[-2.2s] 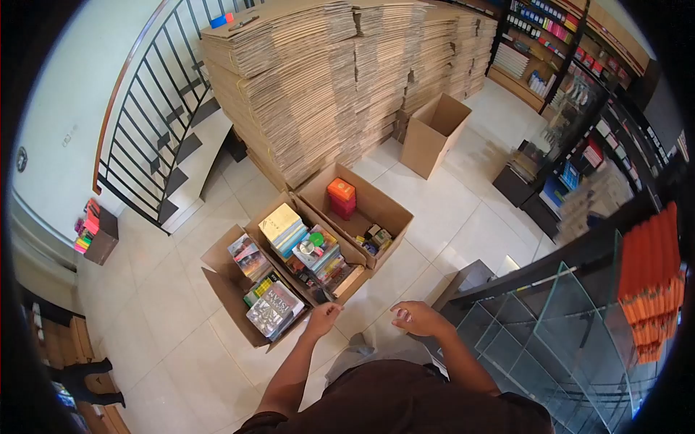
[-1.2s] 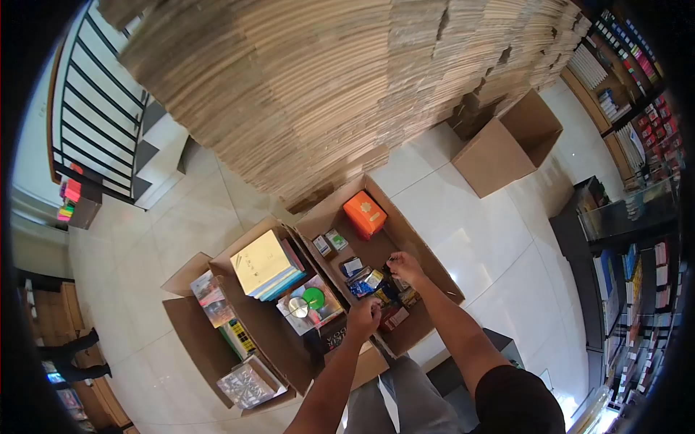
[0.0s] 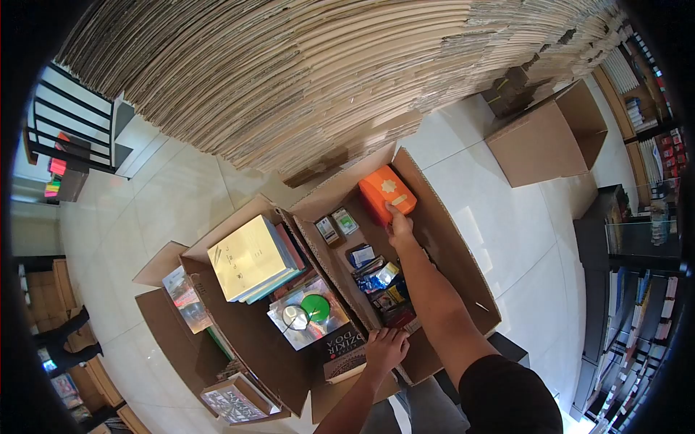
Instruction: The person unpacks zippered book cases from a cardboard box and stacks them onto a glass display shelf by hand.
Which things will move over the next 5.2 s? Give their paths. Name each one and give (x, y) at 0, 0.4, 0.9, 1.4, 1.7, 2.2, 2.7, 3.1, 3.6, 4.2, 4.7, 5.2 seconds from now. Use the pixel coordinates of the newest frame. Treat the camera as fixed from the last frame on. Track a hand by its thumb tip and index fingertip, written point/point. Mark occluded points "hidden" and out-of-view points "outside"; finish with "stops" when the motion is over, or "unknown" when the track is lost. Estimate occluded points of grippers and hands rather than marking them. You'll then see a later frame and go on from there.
orange zippered book case: (388, 189) (400, 228) (435, 390) outside outside outside outside hidden hidden hidden hidden hidden
orange zippered book case: (383, 197) (394, 237) (427, 388) outside outside outside outside outside hidden hidden hidden hidden
left hand: (404, 338)/(404, 337) (404, 343)/(405, 341) (383, 391)/(367, 372) outside outside outside unknown
right hand: (387, 203)/(393, 210) (409, 246)/(411, 241) (455, 404)/(463, 388) outside unknown

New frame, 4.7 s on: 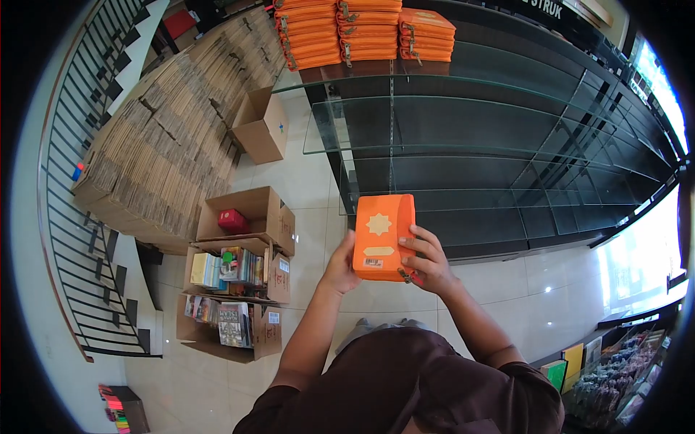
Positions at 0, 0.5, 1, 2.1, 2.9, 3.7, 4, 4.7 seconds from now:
orange zippered book case: (383, 239) (373, 234) (402, 236) (355, 263) (388, 231) outside outside outside
orange zippered book case: (384, 235) (391, 232) (426, 235) (336, 266) (330, 245) (309, 276) stops
left hand: (355, 235)/(377, 231) (387, 242)/(379, 221) (397, 252)/(389, 227) (325, 253)/(342, 251) (310, 240)/(318, 236) (289, 279)/(297, 272) (286, 284)/(294, 275) (290, 280)/(297, 272)
right hand: (402, 264)/(404, 260) (414, 249)/(419, 216) (433, 241)/(402, 229) (359, 276)/(370, 261) (407, 229)/(402, 214) outside outside outside

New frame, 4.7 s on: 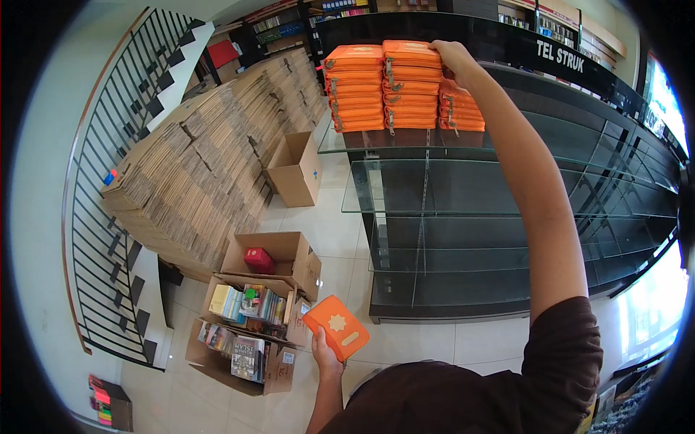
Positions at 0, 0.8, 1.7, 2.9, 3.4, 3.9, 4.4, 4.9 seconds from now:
orange zippered book case: (338, 327) (352, 83) (347, 47) stops
left hand: (318, 328)/(325, 322) (323, 77)/(328, 69) (357, 42)/(337, 42) (304, 56)/(344, 52) (309, 49)/(345, 53) (434, 125)/(421, 96) (475, 157)/(441, 124) (478, 159)/(447, 125)
right hand: (428, 44)/(429, 55) (397, 110)/(369, 90) (366, 57)/(349, 38) (355, 62)/(347, 38) (376, 57)/(373, 21) (479, 83)/(489, 104) (468, 85)/(471, 106) (468, 93)/(471, 109)

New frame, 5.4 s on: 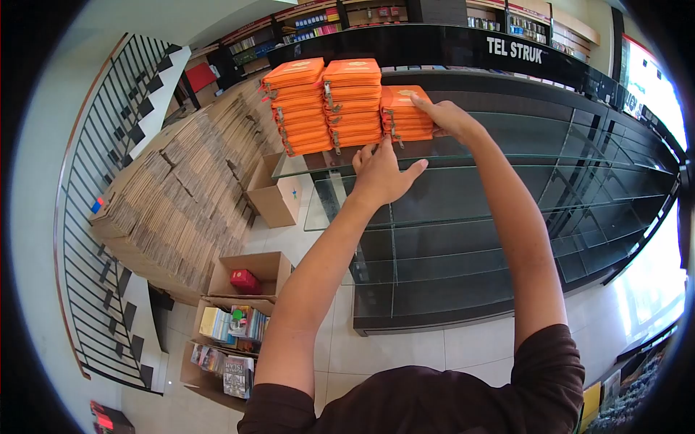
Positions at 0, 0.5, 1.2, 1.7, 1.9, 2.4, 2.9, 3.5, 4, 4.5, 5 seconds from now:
left hand: (424, 165)/(384, 135) (427, 162)/(385, 132) (402, 295)/(386, 308) (407, 342)/(405, 332) (406, 358)/(406, 353) (316, 355)/(318, 362) (253, 364)/(256, 364) (253, 301)/(257, 304) (243, 271)/(248, 275) (231, 256)/(236, 262) (233, 248)/(238, 248)
right hand: (412, 98)/(424, 121) (418, 104)/(420, 119) (453, 247)/(455, 268) (406, 347)/(399, 328) (402, 363)/(393, 350) (334, 369)/(332, 357) (279, 383)/(280, 374) (257, 304)/(260, 302) (229, 258)/(227, 256) (234, 255)/(234, 256) (236, 238)/(236, 242)

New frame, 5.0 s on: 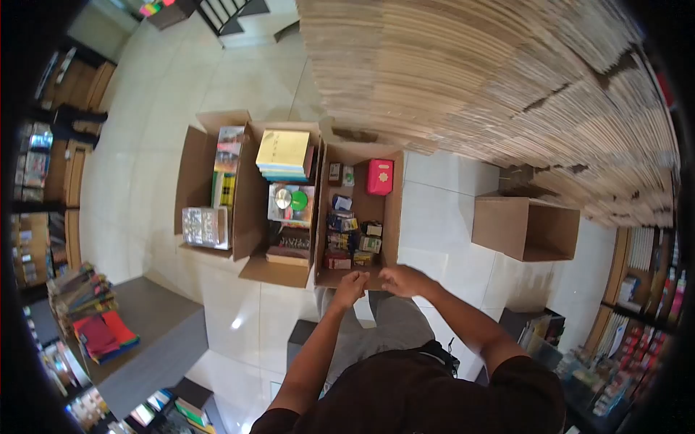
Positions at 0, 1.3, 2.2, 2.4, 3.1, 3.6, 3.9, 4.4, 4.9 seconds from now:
pink zippered book case: (381, 176) (383, 175) (367, 215) (370, 244) (307, 296) (311, 316) (288, 339) (245, 374) (212, 404)
pink zippered book case: hidden (375, 179) (357, 213) (361, 231) (304, 280) (299, 312) (293, 358) (243, 395) (204, 419)
left hand: (368, 272)/(366, 284) (354, 230)/(357, 232) (355, 234)/(357, 236) (346, 245)/(350, 246) (293, 314)/(295, 286) (294, 332)/(300, 315) (269, 345)/(281, 343) (230, 383)/(242, 371) (202, 415)/(213, 412)
right hand: (384, 287)/(383, 277) (376, 184)/(371, 184) (372, 219)/(360, 202) (366, 243)/(365, 226) (303, 290)/(310, 276) (318, 319)/(339, 308) (309, 356)/(314, 338) (260, 405)/(248, 378) outside/(214, 419)

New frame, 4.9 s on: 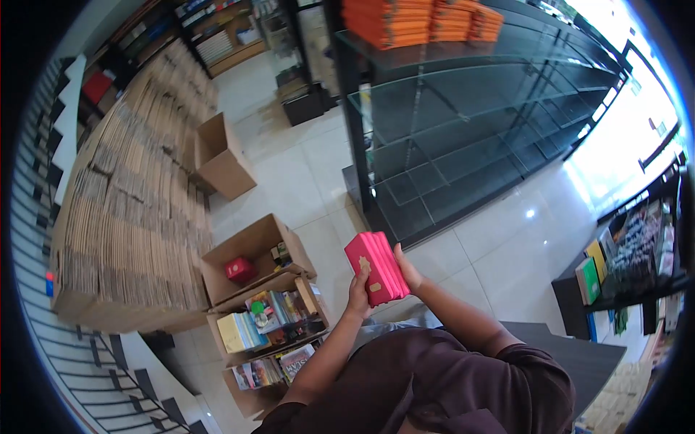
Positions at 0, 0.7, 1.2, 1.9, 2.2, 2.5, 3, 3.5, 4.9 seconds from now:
pink zippered book case: (369, 269) (519, 229) (534, 180) (534, 158) (541, 140) (538, 133) (536, 136) (561, 98) (509, 25)
pink zippered book case: (388, 264) (507, 227) (545, 178) (534, 145) (540, 147) (533, 137) (525, 138) (510, 167) (506, 200)
left hand: (363, 267)/(375, 261) (514, 229)/(501, 221) (539, 175)/(533, 162) (529, 150)/(517, 140) (536, 141)/(522, 130) (534, 141)/(527, 140) (536, 144)/(520, 138) (513, 172)/(501, 166) (509, 205)/(496, 200)
right hand: (397, 244)/(367, 254) (534, 226)/(524, 217) (545, 175)/(520, 177) (537, 146)/(525, 155) (552, 136)/(531, 136) (547, 139)/(541, 118) (546, 139)/(538, 132) (570, 98)/(560, 84) (517, 40)/(507, 25)

